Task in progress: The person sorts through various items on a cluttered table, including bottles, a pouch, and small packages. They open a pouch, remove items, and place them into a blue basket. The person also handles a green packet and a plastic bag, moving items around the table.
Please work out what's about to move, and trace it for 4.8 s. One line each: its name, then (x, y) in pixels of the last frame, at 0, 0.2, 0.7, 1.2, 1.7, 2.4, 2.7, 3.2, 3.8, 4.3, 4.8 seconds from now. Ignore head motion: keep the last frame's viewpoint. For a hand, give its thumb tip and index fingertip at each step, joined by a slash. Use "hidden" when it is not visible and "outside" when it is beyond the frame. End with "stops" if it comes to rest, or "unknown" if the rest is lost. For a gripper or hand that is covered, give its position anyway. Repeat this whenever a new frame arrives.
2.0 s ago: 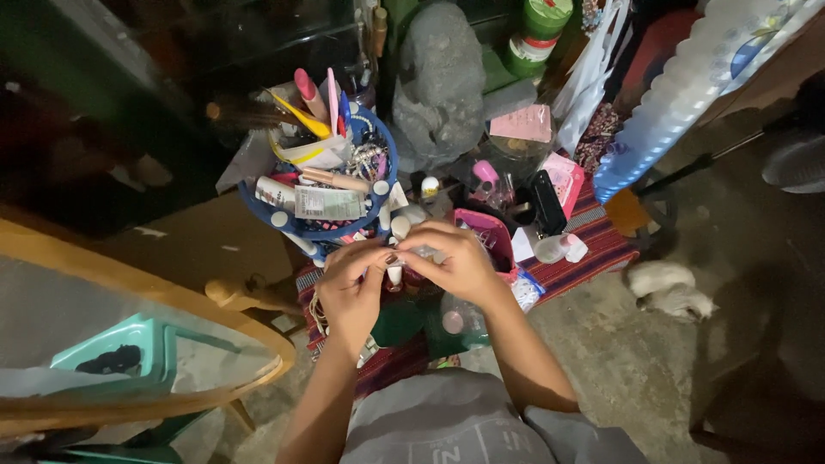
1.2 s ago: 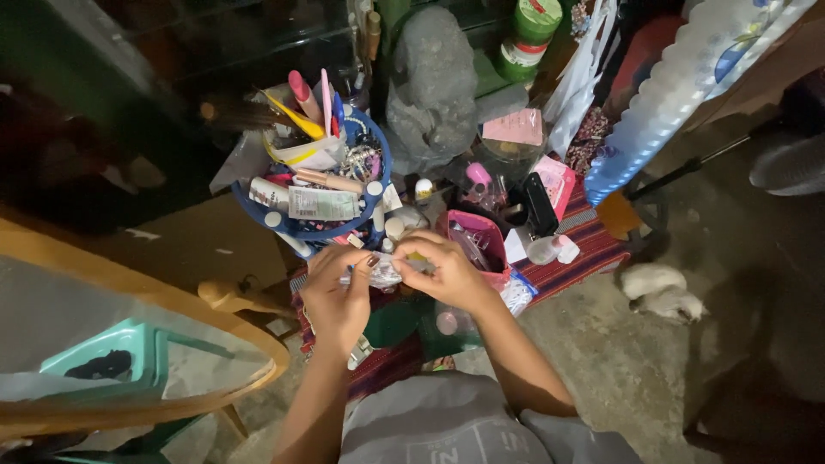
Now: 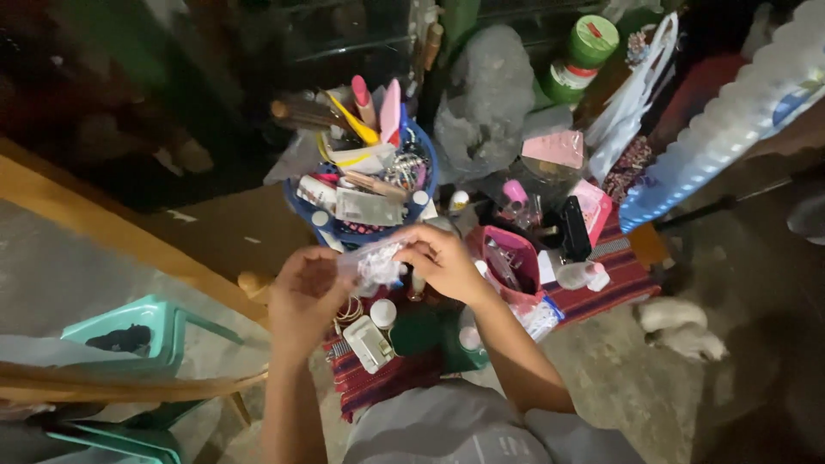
small clear plastic packet: (373, 264) (356, 259) (287, 145) (298, 146) (303, 149) (295, 137) stops
beige cosmetic tube: (375, 186) (375, 186) (375, 186) (375, 186) (366, 178) (350, 169) (336, 123) (341, 118) (319, 104) stops
flat white and green box: (370, 209) (370, 209) (370, 209) (370, 209) (370, 209) (370, 209) (372, 210) (366, 201) (284, 197) (271, 214) (343, 136)
white bottle with red print: (317, 193) (317, 193) (317, 193) (317, 193) (317, 193) (317, 193) (317, 193) (317, 193) (317, 193) (342, 195) (414, 190)
left hand: (359, 280)/(335, 252) (361, 270)/(341, 259) (296, 165)/(282, 177) (299, 156)/(295, 164) (313, 177)/(289, 165) (342, 169)/(342, 163) (342, 132)/(330, 112) (338, 143)/(334, 112) (271, 217)/(268, 213) (256, 223)/(254, 225) (338, 152)/(333, 153)
right hand: (397, 257)/(391, 239) (366, 246)/(359, 224) (377, 206)/(368, 190) (395, 205)/(387, 193) (386, 187)/(375, 176) (375, 198)/(374, 170) (380, 218)/(382, 197) (378, 216)/(373, 205) (348, 214)/(348, 193) (355, 202)/(359, 187) (426, 209)/(428, 186)

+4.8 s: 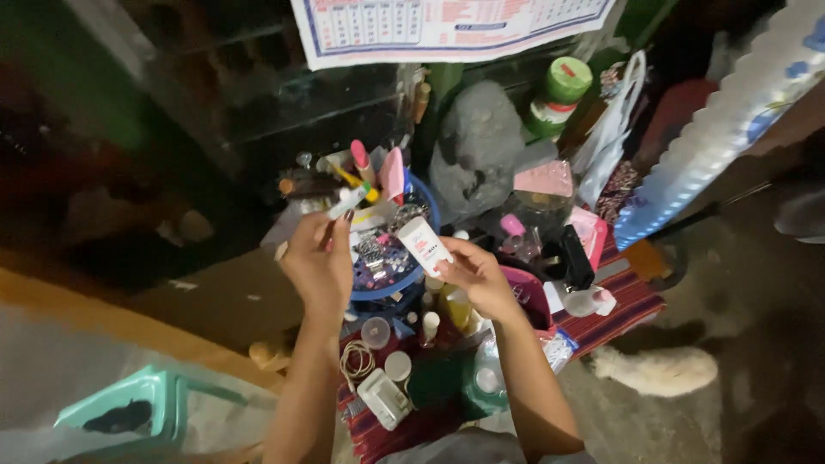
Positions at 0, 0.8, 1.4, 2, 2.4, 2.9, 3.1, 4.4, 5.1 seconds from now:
flat white and green box: (349, 201) (371, 206) (357, 205) stops
white bottle with red print: (424, 246) (437, 241) (390, 257) (309, 222) (307, 205) (295, 196) (298, 190) (351, 186) (351, 186)
yellow tail comb: (353, 182) (353, 182) (353, 182) (353, 182) (349, 176) (346, 171) (351, 172) (373, 179) (373, 179)
flat pink comb: (393, 173) (393, 173) (393, 173) (393, 173) (393, 173) (398, 157) (400, 151) (396, 174) (396, 174)
left hand: (347, 218)/(342, 220) (359, 198)/(362, 200) (389, 265)/(376, 241) (316, 223)/(285, 212) (307, 210)/(281, 200) (294, 203)/(265, 193) (298, 192)/(265, 187) (337, 216)/(329, 211) (369, 271)/(353, 257)
right hand: (437, 263)/(436, 240) (445, 257)/(445, 234) (403, 266)/(400, 238) (363, 211)/(345, 190) (371, 217)/(329, 162) (326, 145)/(325, 146) (341, 157)/(335, 161) (432, 154)/(435, 131) (441, 237)/(439, 228)

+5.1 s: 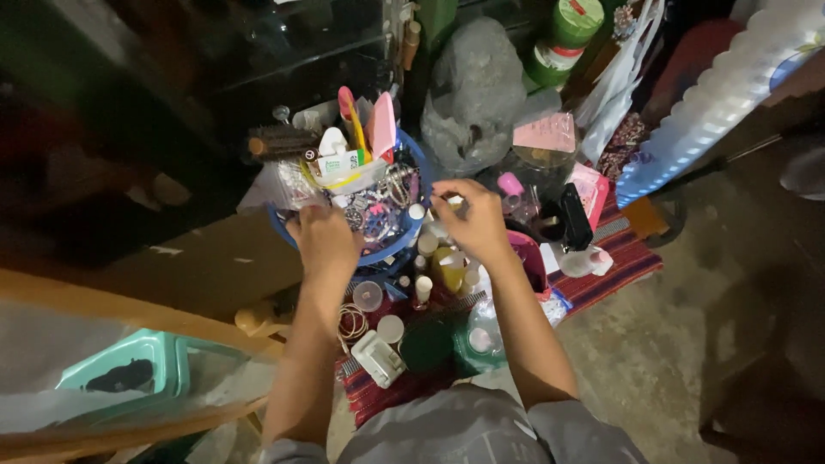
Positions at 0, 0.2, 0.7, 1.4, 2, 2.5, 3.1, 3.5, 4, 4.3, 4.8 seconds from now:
green Tapies pouch: (474, 348) (474, 348) (474, 348) (474, 348) (474, 348) (480, 347) (492, 340) (496, 341) (497, 340) (494, 338) (537, 334)
clear plastic bag with a tape roll: (483, 329) (483, 329) (483, 329) (483, 329) (483, 329) (483, 329) (487, 329) (489, 330) (483, 329) (488, 330) (505, 365)
round dark green case: (427, 345) (427, 345) (427, 345) (427, 345) (427, 345) (445, 333) stops
left hand: (358, 235)/(339, 221) (347, 239)/(333, 216) (383, 230)/(385, 222) (385, 197)/(380, 187) (438, 315)/(440, 307) (440, 343)/(448, 315) (489, 334)/(493, 320) (483, 316)/(486, 300) (479, 326)/(482, 312) (491, 318)/(500, 297) (521, 344)/(538, 346)
right hand: (433, 199)/(431, 189) (435, 202)/(430, 192) (435, 211)/(430, 201) (500, 228)/(500, 220) (506, 298)/(508, 289) (525, 329)/(535, 314) (520, 331)/(523, 322) (511, 339)/(518, 322) (507, 334)/(521, 322) (513, 351)/(524, 344) (562, 353)/(562, 345)

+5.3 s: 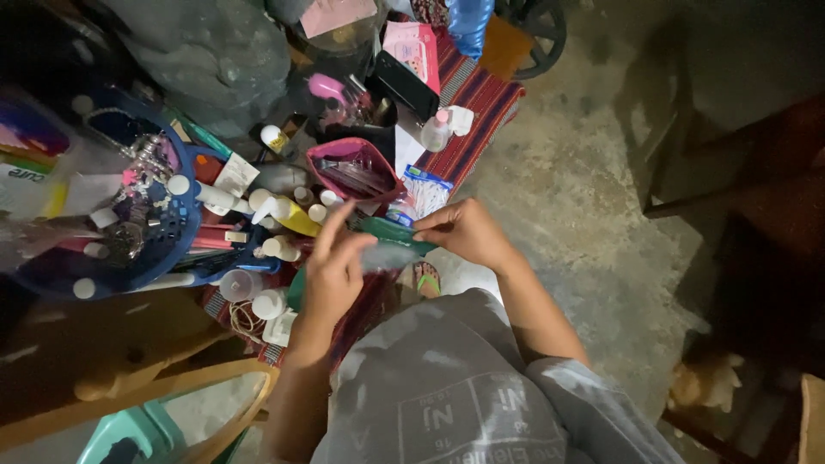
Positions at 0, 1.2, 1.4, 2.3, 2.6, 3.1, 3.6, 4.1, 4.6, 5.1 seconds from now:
green Tapies pouch: (396, 236) (390, 222) (385, 224) (391, 215) (393, 237) (418, 250) (443, 264) (458, 254) (456, 259) (435, 243)
clear plastic bag with a tape roll: (384, 258) (406, 271) (405, 268) hidden hidden (413, 297) (426, 311) (422, 265) (428, 260) (420, 271)
left hand: (352, 241)/(376, 238) (395, 253)/(395, 252) (392, 251)/(393, 254) (396, 256)/(396, 263) (389, 265)/(395, 276) (388, 276)/(403, 281) (413, 280)/(426, 293) (386, 240)/(399, 246) (401, 258)/(413, 258) (402, 252)/(412, 250)
right hand: (419, 237)/(411, 227) (407, 243)/(406, 229) (408, 236)/(405, 228) (429, 236)/(406, 230) (421, 245)/(407, 244) (444, 292)/(418, 242) (483, 322)/(402, 224) (472, 309)/(412, 215) (471, 306)/(410, 225) (446, 301)/(402, 211)

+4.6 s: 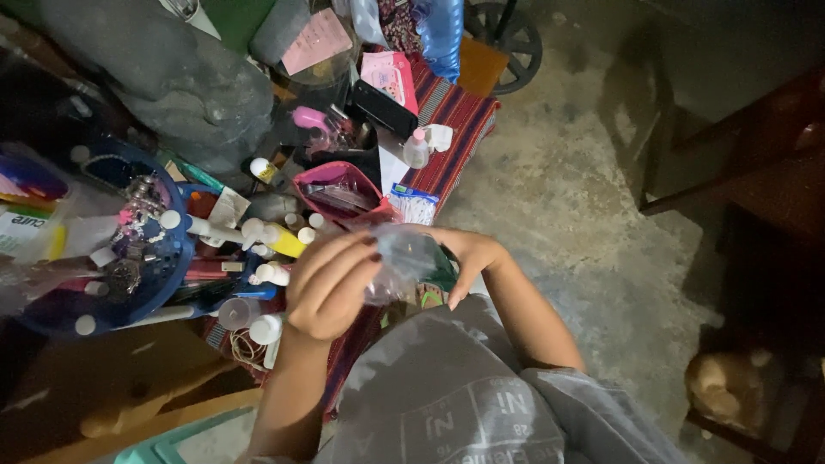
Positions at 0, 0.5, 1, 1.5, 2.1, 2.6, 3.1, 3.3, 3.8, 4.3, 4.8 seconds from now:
green Tapies pouch: (436, 264) (413, 250) (418, 261) (418, 258) (415, 267) (418, 268) (422, 261) (400, 250) (399, 246) (401, 246) (381, 256)
left hand: (370, 262)/(382, 262) (369, 256)/(380, 255) (389, 251)/(397, 252) (384, 259)/(393, 241) (395, 249)/(401, 256) (403, 265)/(407, 261) (398, 271)/(387, 235) (367, 256)/(359, 251) (363, 233)/(364, 231) (371, 244)/(378, 239) (349, 241)/(350, 241)
right hand: (452, 308)/(388, 235) (428, 304)/(379, 223) (422, 307)/(365, 236) (430, 299)/(375, 232) (438, 307)/(377, 234) (442, 305)/(378, 233) (458, 285)/(418, 250) (411, 259)/(387, 236) (400, 234)/(414, 229) (383, 245)/(386, 240) (399, 240)/(402, 231)

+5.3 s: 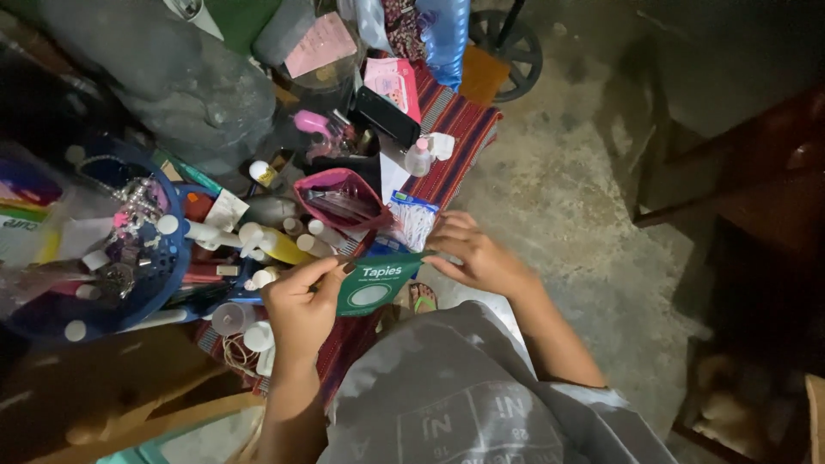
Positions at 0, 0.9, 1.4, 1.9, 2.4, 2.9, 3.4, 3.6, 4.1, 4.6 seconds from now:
green Tapies pouch: (375, 284) (357, 241) (291, 186) (287, 186) (242, 167) (237, 141) (260, 122) (266, 123) (254, 129) (246, 170)
small white-capped bottle with yellow label: (262, 173) (262, 173) (262, 173) (262, 173) (262, 173) (262, 173) (247, 174) (240, 175) (219, 177) (145, 263)
left hand: (341, 266)/(338, 263) (296, 293)/(285, 277) (236, 307)/(226, 293) (225, 306)/(213, 294) (215, 293)/(204, 281) (215, 231)/(210, 217) (269, 170)/(266, 172) (272, 169)/(264, 170) (226, 188)/(221, 191) (161, 289)/(123, 265)
right hand: (422, 259)/(421, 250) (384, 233)/(388, 211) (321, 190)/(332, 174) (323, 186)/(331, 173) (275, 165)/(277, 152) (258, 135)/(256, 128) (291, 116)/(290, 105) (299, 117)/(300, 107) (276, 121)/(277, 109) (264, 152)/(248, 146)

